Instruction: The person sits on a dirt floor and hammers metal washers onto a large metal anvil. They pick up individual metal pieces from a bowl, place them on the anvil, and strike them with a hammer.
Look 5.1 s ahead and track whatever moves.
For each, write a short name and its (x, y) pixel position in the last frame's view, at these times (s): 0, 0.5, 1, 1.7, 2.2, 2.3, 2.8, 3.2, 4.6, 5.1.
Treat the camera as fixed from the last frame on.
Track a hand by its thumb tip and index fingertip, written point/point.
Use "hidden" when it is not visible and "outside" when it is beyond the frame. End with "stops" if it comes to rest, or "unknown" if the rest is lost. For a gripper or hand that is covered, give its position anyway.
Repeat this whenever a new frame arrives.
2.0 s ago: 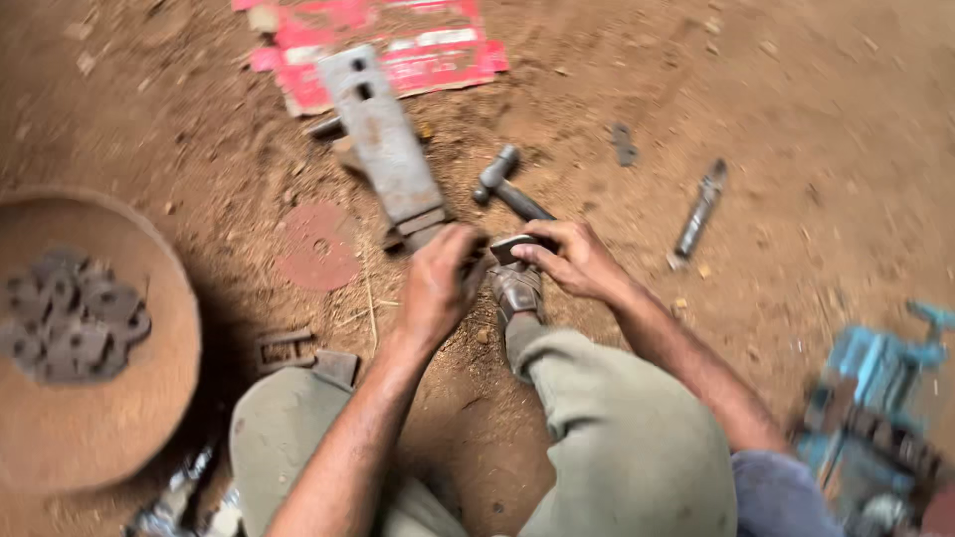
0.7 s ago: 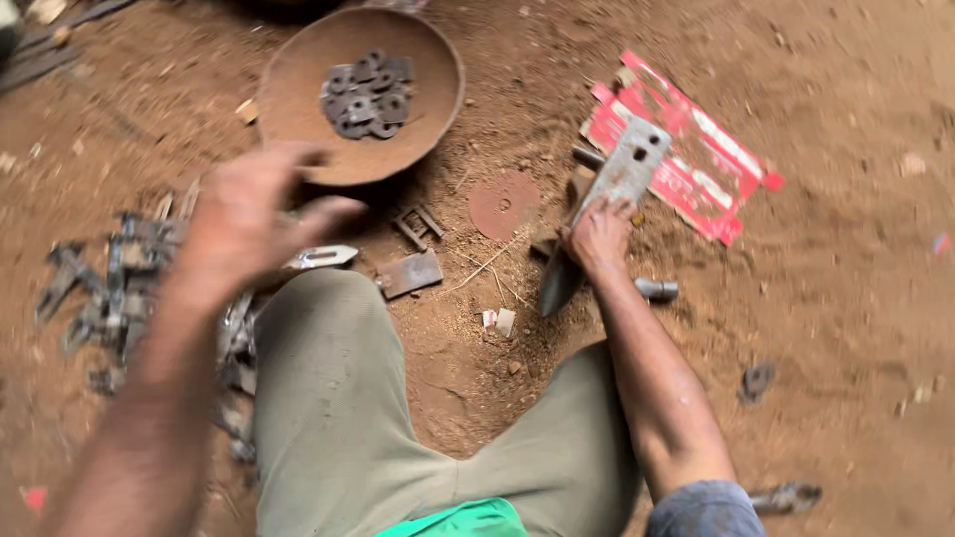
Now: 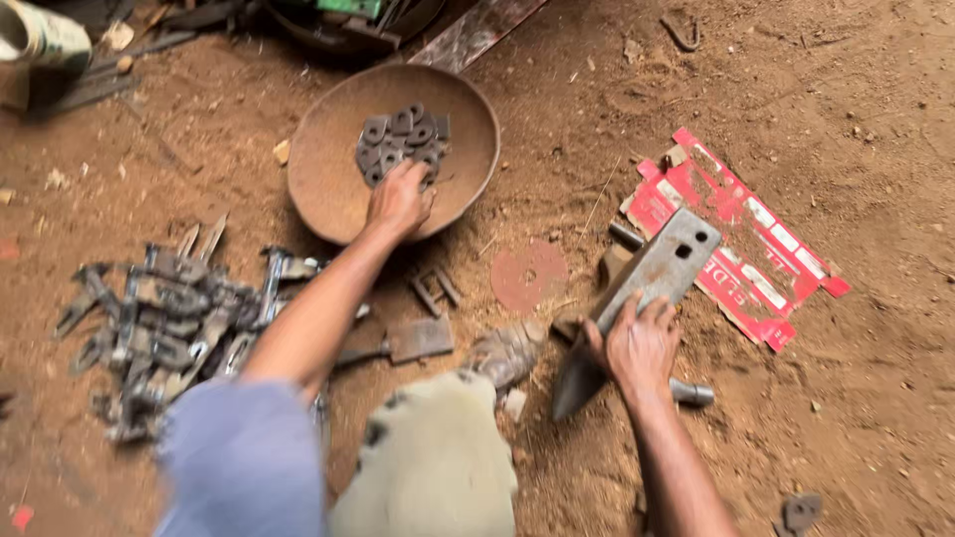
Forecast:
ball-peen hammer: (683, 397) (683, 397) (680, 447) (690, 460) (727, 443) (770, 421) (760, 425) (699, 476) (728, 389) (705, 471)
flat D-shaped metal washer: hidden hidden (583, 235) (679, 308) (668, 308) (667, 307) (663, 305) (666, 299) (667, 309) (665, 311)
left hand: (431, 193)/(425, 174) (422, 157)/(416, 146) (594, 236)/(590, 229) (667, 310)/(671, 260) (667, 311)/(654, 264) (667, 310)/(654, 264) (664, 302)/(654, 262) (667, 297)/(652, 279) (665, 309)/(649, 254) (652, 361)/(663, 322)
right hand: (585, 323)/(642, 290) (646, 320)/(672, 303) (671, 446)/(682, 451) (670, 467)/(716, 469) (694, 451)/(686, 457) (723, 454)/(712, 448) (717, 452)/(701, 459) (672, 491)/(651, 502) (682, 420)/(674, 421) (663, 461)/(651, 471)

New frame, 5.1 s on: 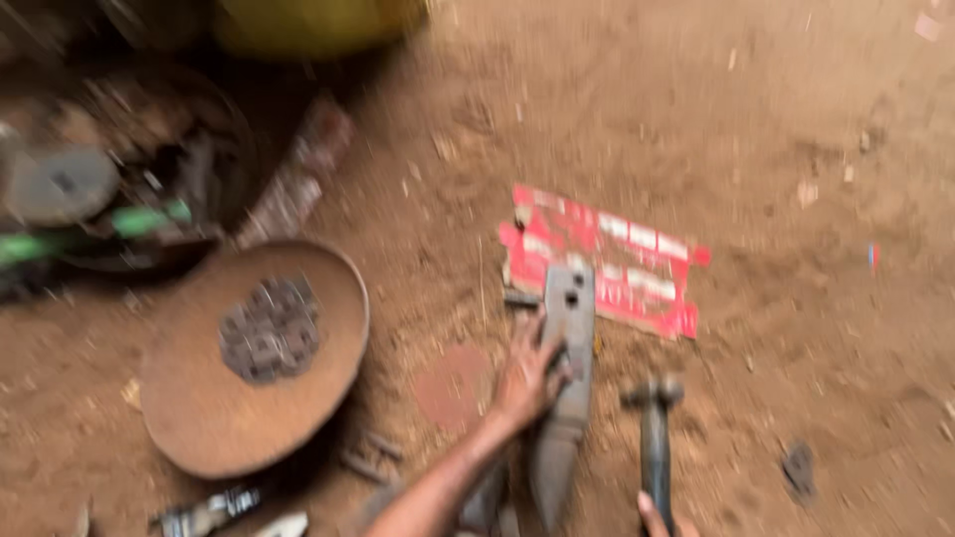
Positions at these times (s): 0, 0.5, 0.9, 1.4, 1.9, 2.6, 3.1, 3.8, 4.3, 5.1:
ball-peen hammer: (655, 462) (613, 442) (615, 464) (619, 465) (696, 461) (718, 473) (674, 403) (621, 394) (620, 438) (629, 398)
left hand: (568, 373)/(559, 332) (560, 319)/(578, 305) (540, 319)/(553, 287) (549, 336)/(538, 297) (548, 334)/(539, 304) (559, 336)/(532, 300) (563, 339)/(546, 294) (557, 338)/(554, 299) (544, 305)/(519, 268) (549, 302)/(516, 267)
right hand: (621, 464)/(616, 477) (599, 490)/(601, 504) (595, 523)/outside (604, 528)/outside (604, 532)/(613, 512) (622, 490)/(650, 476) (611, 408)/(629, 390) (594, 386)/(604, 385) (601, 433)/(605, 442) (612, 397)/(613, 404)

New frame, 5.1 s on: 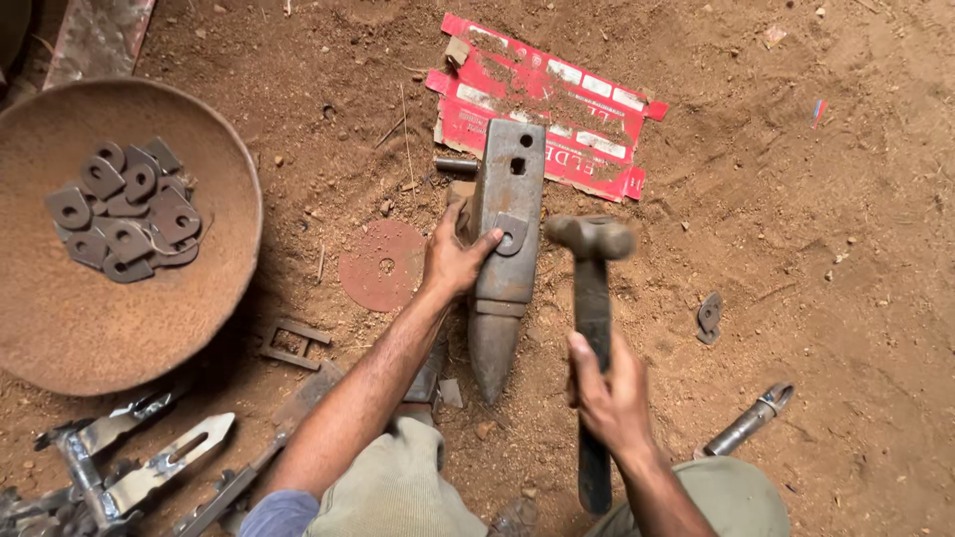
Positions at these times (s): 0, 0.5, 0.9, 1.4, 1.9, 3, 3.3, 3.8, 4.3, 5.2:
ball-peen hammer: (592, 336) (587, 318) (598, 397) (595, 400) (598, 404) (594, 305) (634, 346) (605, 325) (616, 280) (597, 353)
left hand: (499, 237)/(458, 200) (500, 238)/(461, 200) (510, 258)/(481, 218) (507, 233)/(511, 191) (505, 237)/(498, 208) (501, 230)/(462, 187) (524, 259)/(489, 214) (507, 256)/(467, 210) (508, 254)/(467, 209) (513, 268)/(499, 225)
right hand: (576, 339)/(576, 342) (570, 318)/(573, 323) (586, 385)/(581, 402) (583, 394)/(580, 405) (587, 396)/(581, 407) (569, 293)/(573, 298) (620, 340)/(612, 362) (585, 355)/(583, 358) (592, 297)/(593, 303) (581, 353)/(581, 371)

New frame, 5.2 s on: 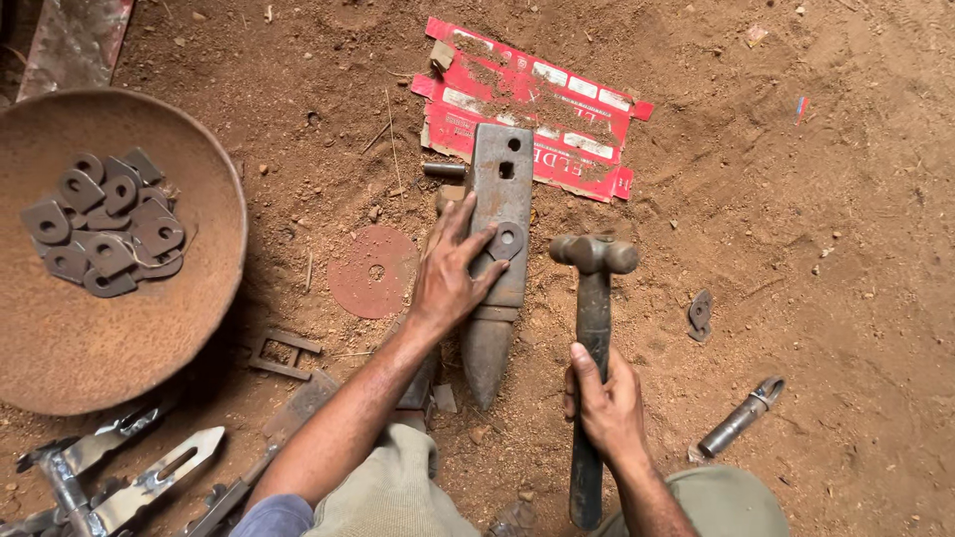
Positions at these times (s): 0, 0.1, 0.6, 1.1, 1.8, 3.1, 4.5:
ball-peen hammer: (592, 351) (588, 353) (609, 306) (633, 336) (558, 302) (552, 399) (521, 417)
flat D-shaped metal washer: (506, 242) (503, 241) (498, 247) (509, 250) (499, 247) (683, 369) (683, 369)
left hand: (505, 267)/(490, 225) (502, 261)/(478, 212) (496, 254)/(449, 217) (507, 258)/(472, 195) (496, 256)/(454, 214) (420, 239)/(419, 228) (465, 257)/(448, 254)
right hand: (577, 351)/(577, 369) (573, 353)/(574, 371) (561, 335)/(572, 306) (616, 349)/(610, 363) (543, 312)/(552, 305) (549, 403)/(566, 405) (514, 391)/(567, 365)

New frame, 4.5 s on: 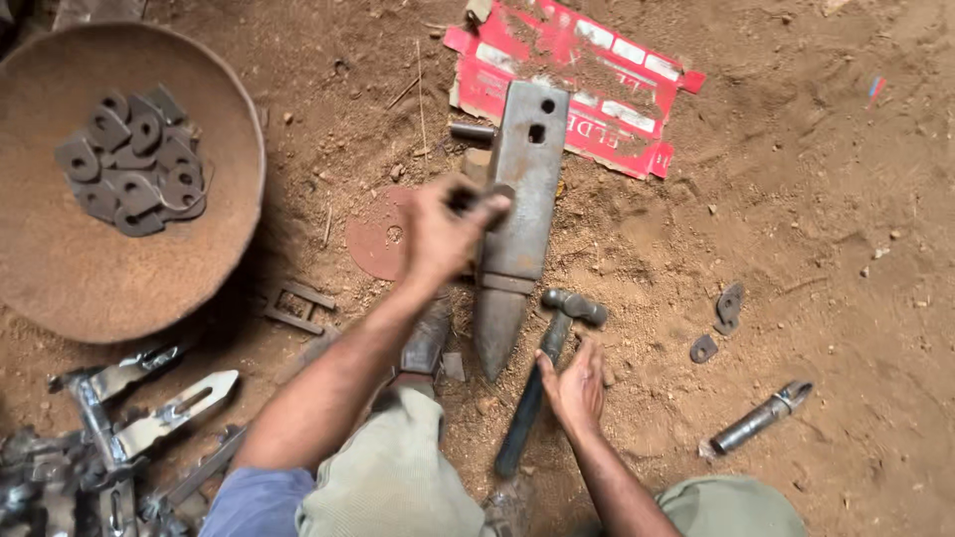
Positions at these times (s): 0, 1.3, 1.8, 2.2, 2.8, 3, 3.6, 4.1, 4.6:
ball-peen hammer: (542, 373) (604, 376) (621, 360) (600, 327) (654, 314) (650, 358) (666, 336) (704, 273) (640, 294)
flat D-shaped metal washer: (489, 201) (537, 224) (539, 228) (538, 226) (538, 218) (544, 226) (540, 213) stops
left hand: (500, 202)/(483, 198) (533, 224)/(537, 217) (532, 216)/(491, 164) (533, 213)/(496, 163) (526, 210)/(484, 158) (552, 227)/(525, 164) (538, 225)/(495, 175) (534, 224)/(491, 178) (530, 227)/(493, 180)
right hand: (537, 348)/(593, 327) (590, 350)/(598, 344) (605, 346)/(612, 338) (594, 321)/(616, 291) (636, 328)/(646, 312) (635, 353)/(634, 350) (637, 365)/(649, 337) (668, 294)/(668, 294) (625, 288)/(631, 281)

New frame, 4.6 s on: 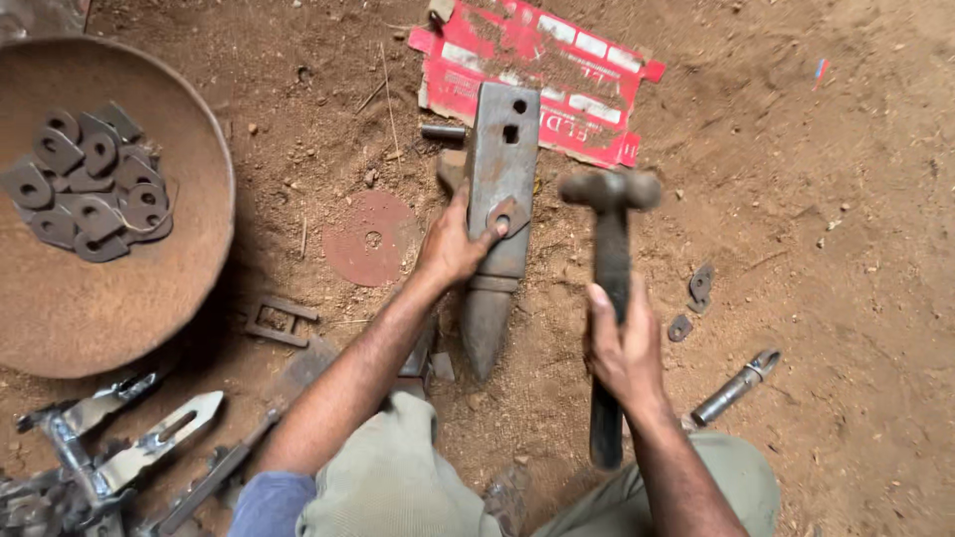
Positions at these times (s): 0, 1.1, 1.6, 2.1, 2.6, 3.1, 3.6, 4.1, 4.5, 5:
ball-peen hammer: (610, 295) (565, 302) (636, 339) (695, 340) (620, 316) (609, 321) (723, 322) (687, 286) (600, 292) (587, 340)
left hand: (500, 235)/(460, 190) (508, 235)/(458, 184) (511, 253)/(499, 202) (506, 231)/(455, 180) (523, 253)/(469, 192) (521, 248)/(498, 210) (513, 222)/(469, 178) (511, 232)/(467, 185) (511, 236)/(461, 189) (510, 247)/(490, 210)
right hand: (595, 291)/(601, 283) (569, 299)/(598, 252) (627, 342)/(647, 294) (622, 360)/(656, 333) (612, 323)/(636, 269) (597, 336)/(627, 284) (673, 374)/(670, 340) (670, 321)/(704, 271) (589, 285)/(623, 234) (582, 346)/(609, 298)

